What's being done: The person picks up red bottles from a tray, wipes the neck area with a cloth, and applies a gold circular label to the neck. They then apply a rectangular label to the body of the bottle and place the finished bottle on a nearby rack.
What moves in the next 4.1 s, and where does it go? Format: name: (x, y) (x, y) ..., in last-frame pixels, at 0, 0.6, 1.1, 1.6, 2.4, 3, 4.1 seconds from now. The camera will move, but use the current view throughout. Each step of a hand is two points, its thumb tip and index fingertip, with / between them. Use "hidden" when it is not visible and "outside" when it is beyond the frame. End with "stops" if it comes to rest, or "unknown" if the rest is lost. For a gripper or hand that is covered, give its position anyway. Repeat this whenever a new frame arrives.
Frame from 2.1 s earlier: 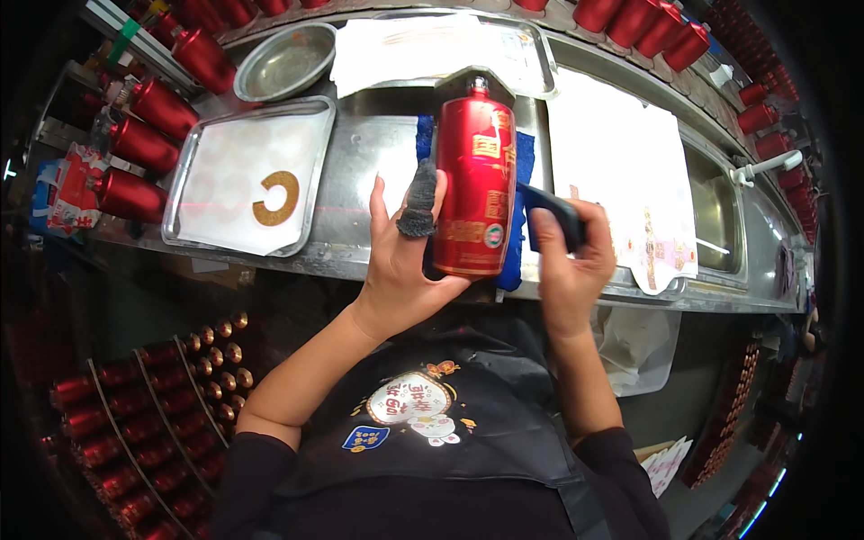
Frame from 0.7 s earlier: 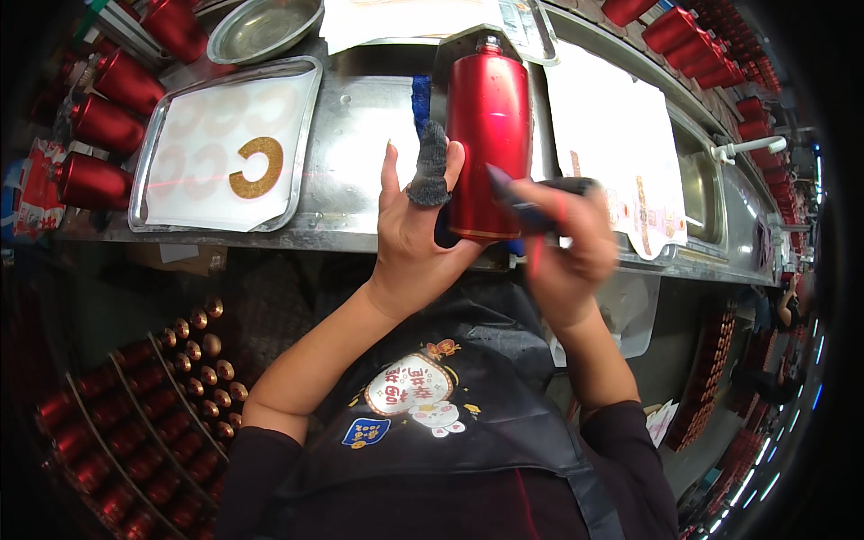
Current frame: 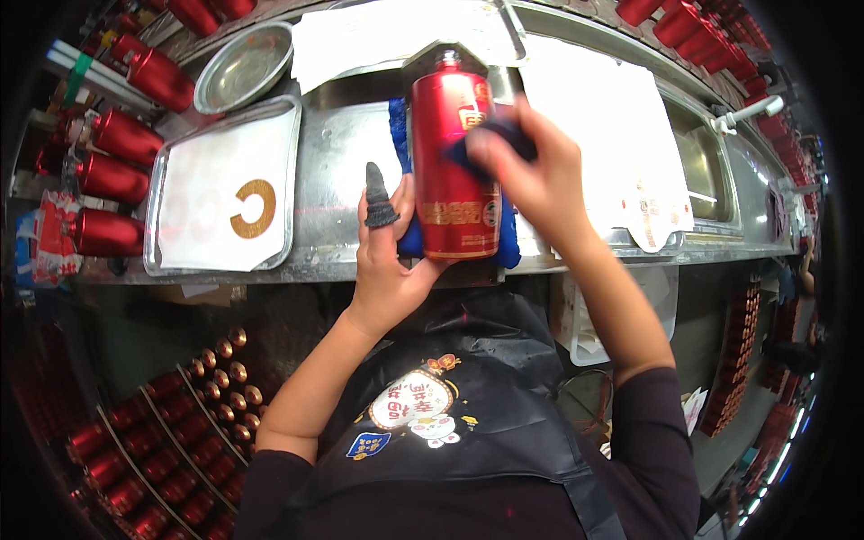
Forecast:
red bottle with gold lettering: (455, 162) (455, 165) (454, 171) (451, 162) (442, 154) (400, 150) (492, 153)
dark blue scraper: (486, 146) (496, 223) (502, 89) (540, 238) (525, 211) (508, 104) (491, 249)
left hand: (454, 254)/(408, 181) (477, 269)/(402, 166) (467, 271)/(398, 168) (464, 260)/(412, 166) (434, 253)/(409, 182) (363, 104)/(352, 97) (454, 281)/(440, 178)
right hand: (474, 145)/(489, 133) (492, 213)/(477, 200) (487, 116)/(490, 94) (535, 232)/(545, 232) (512, 227)/(530, 208) (499, 112)/(523, 104) (493, 283)/(517, 277)

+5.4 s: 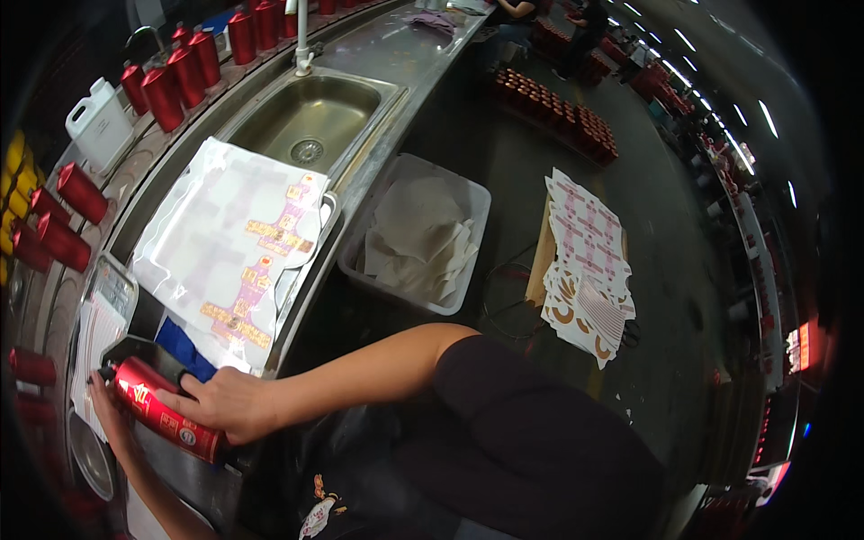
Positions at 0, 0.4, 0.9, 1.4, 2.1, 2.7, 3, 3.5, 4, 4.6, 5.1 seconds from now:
red bottle with gold lettering: (165, 408) (200, 506) outside outside outside hidden hidden hidden hidden hidden hidden
plain red bottle: hidden hidden hidden hidden hidden hidden hidden outside (151, 501) (162, 463) (160, 483)
dark blue scraper: (189, 386) (226, 461) (246, 502) (236, 301) (235, 324) (245, 396) (295, 324) (244, 372) (199, 450) (208, 449) (216, 447)
left hand: (92, 373)/(110, 368) (125, 500)/(122, 485) outside outside outside unknown
right hand: (227, 440)/(163, 388) (261, 480)/(179, 479) (267, 510)/(211, 497) (198, 302)/(159, 289) (204, 329)/(173, 308) (208, 384)/(180, 368) (256, 313)/(241, 286) (211, 369)/(187, 352) (194, 467)/(153, 453) (236, 489)/(169, 456) (194, 444)/(154, 435)

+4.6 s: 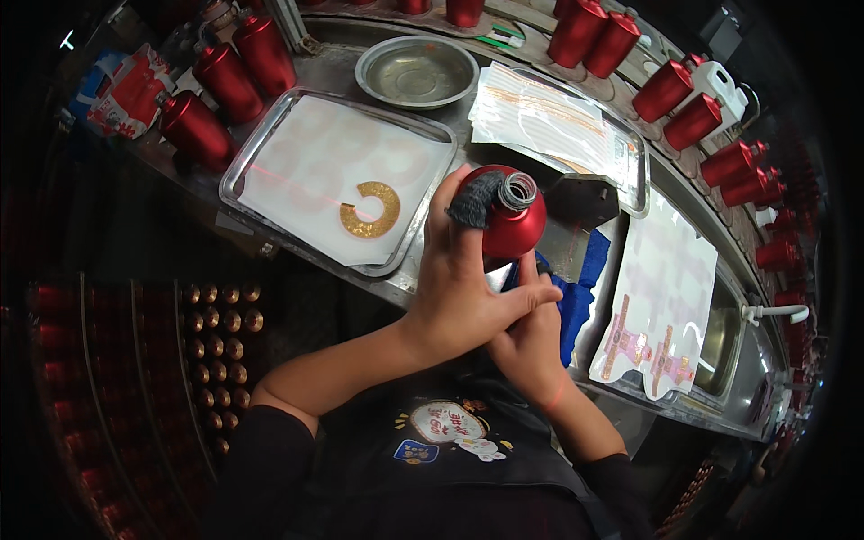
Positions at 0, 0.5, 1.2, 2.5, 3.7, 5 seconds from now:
plain red bottle: (502, 220) (487, 215) (470, 212) (464, 188) (464, 188) (476, 167)
gold C-shaped label: (370, 209) (370, 209) (359, 199) (280, 139) (492, 201) (490, 177)
dark blue scraper: (554, 314) (558, 326) (517, 263) (468, 331) (527, 261) (527, 223)
left hand: (543, 292)/(491, 182) (477, 277)/(480, 155) (339, 208)/(299, 174) (282, 125)/(271, 118) (452, 181)/(427, 142) (468, 170)/(456, 144)
right hand: (480, 316)/(522, 240) (551, 290)/(560, 237) (471, 251)/(491, 155) (434, 287)/(430, 260) (530, 200)/(530, 181) (504, 172)/(529, 127)

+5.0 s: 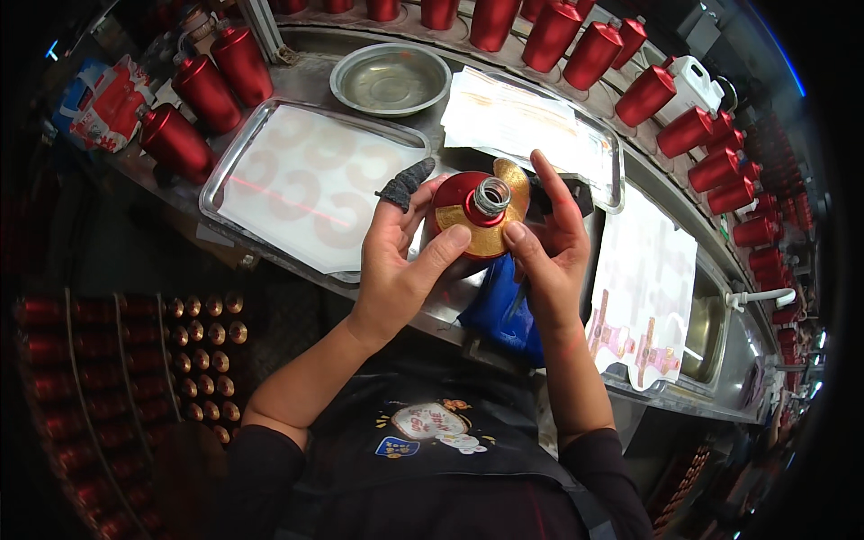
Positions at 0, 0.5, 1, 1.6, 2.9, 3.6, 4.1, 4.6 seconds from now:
plain red bottle: (471, 223) (466, 224) (477, 244) (482, 241) (481, 253) (468, 263) (471, 267) (469, 270)
gold C-shaped label: (486, 227) (477, 222) (502, 230) (502, 223) (495, 238) (480, 254) (474, 256) (469, 262)
left hand: (463, 231)/(440, 181) (470, 242)/(433, 171) (484, 311)/(477, 252) (490, 309)/(478, 261) (488, 304)/(486, 190) (473, 311)/(472, 200) (473, 271)/(476, 206) (478, 280)/(481, 209)
right hand: (508, 227)/(536, 158) (510, 227)/(533, 162) (531, 231)/(553, 164) (523, 221)/(545, 163) (528, 230)/(544, 174) (514, 252)/(538, 183) (503, 261)/(512, 210) (515, 262)/(506, 226)

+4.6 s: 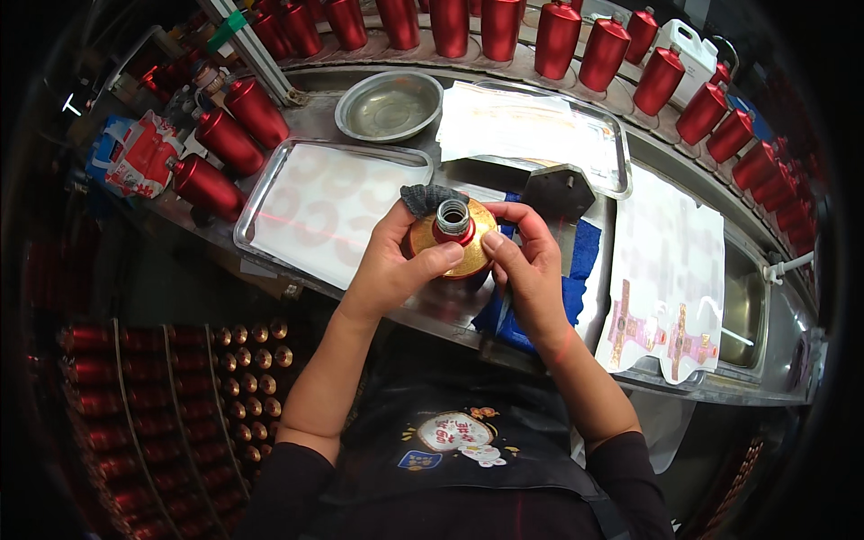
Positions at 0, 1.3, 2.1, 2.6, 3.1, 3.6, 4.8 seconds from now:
plain red bottle: (451, 246) (451, 247) (451, 247) (455, 249) (461, 243) (470, 241) (492, 229)
gold C-shaped label: (452, 240) (454, 242) (452, 243) (459, 242) (465, 236) (474, 234) (496, 220)
dark blue scraper: hidden (532, 270) (518, 226) (487, 270) (476, 272) (468, 289) (541, 221)
left hand: (456, 251)/(459, 196) (462, 260)/(453, 199) (463, 263)/(447, 198) (473, 287)/(455, 202) (485, 280)/(460, 203) (507, 263)/(455, 202) (509, 270)/(488, 195)
right hand: (490, 234)/(485, 209) (536, 241)/(534, 224) (507, 205)/(519, 181) (499, 282)/(496, 279) (485, 291)/(484, 290) (483, 294)/(481, 291) (525, 244)/(531, 231)

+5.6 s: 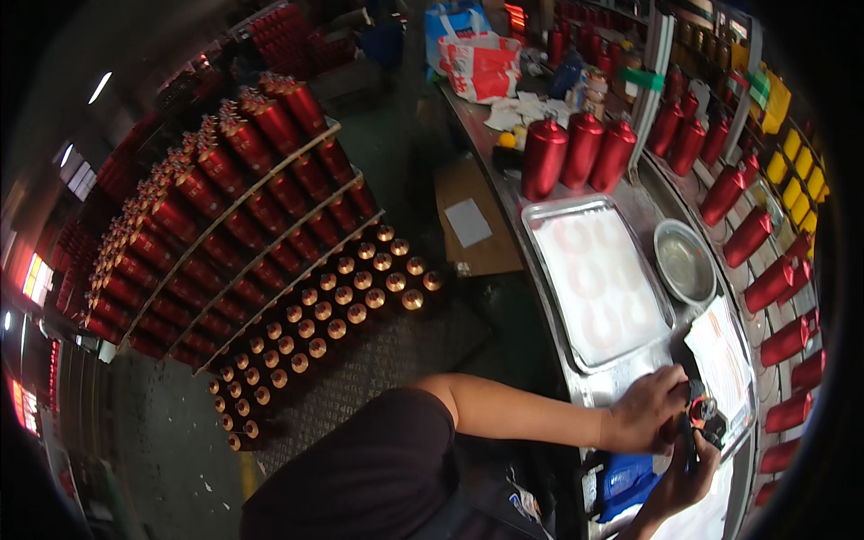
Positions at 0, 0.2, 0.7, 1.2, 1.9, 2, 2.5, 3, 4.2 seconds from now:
plain red bottle: (684, 416) (680, 418) (669, 414) (663, 411) (655, 422) (659, 421) (660, 422) (668, 412) (701, 417)
gold C-shaped label: (694, 413) (688, 415) (675, 413) (668, 407) (660, 421) (664, 420) (662, 424) (674, 412) (731, 390)
dark blue scraper: (690, 443) (690, 447) (646, 431) (660, 464) (684, 457) (692, 449) (710, 392) (712, 413) (664, 505)
left hand: (661, 439)/(693, 393) (658, 448)/(695, 399) (655, 443)/(682, 390) (648, 439)/(676, 383) (629, 460)/(674, 393) (631, 455)/(679, 396) (627, 456)/(684, 378) (637, 444)/(689, 386) (693, 452)/(721, 366)
right hand: (683, 440)/(694, 437) (679, 441)/(693, 438) (630, 444)/(641, 434) (652, 468)/(671, 460) (682, 450)/(695, 446) (690, 441)/(699, 439) (701, 391)/(708, 379) (700, 419)/(716, 413) (676, 501)/(679, 492)

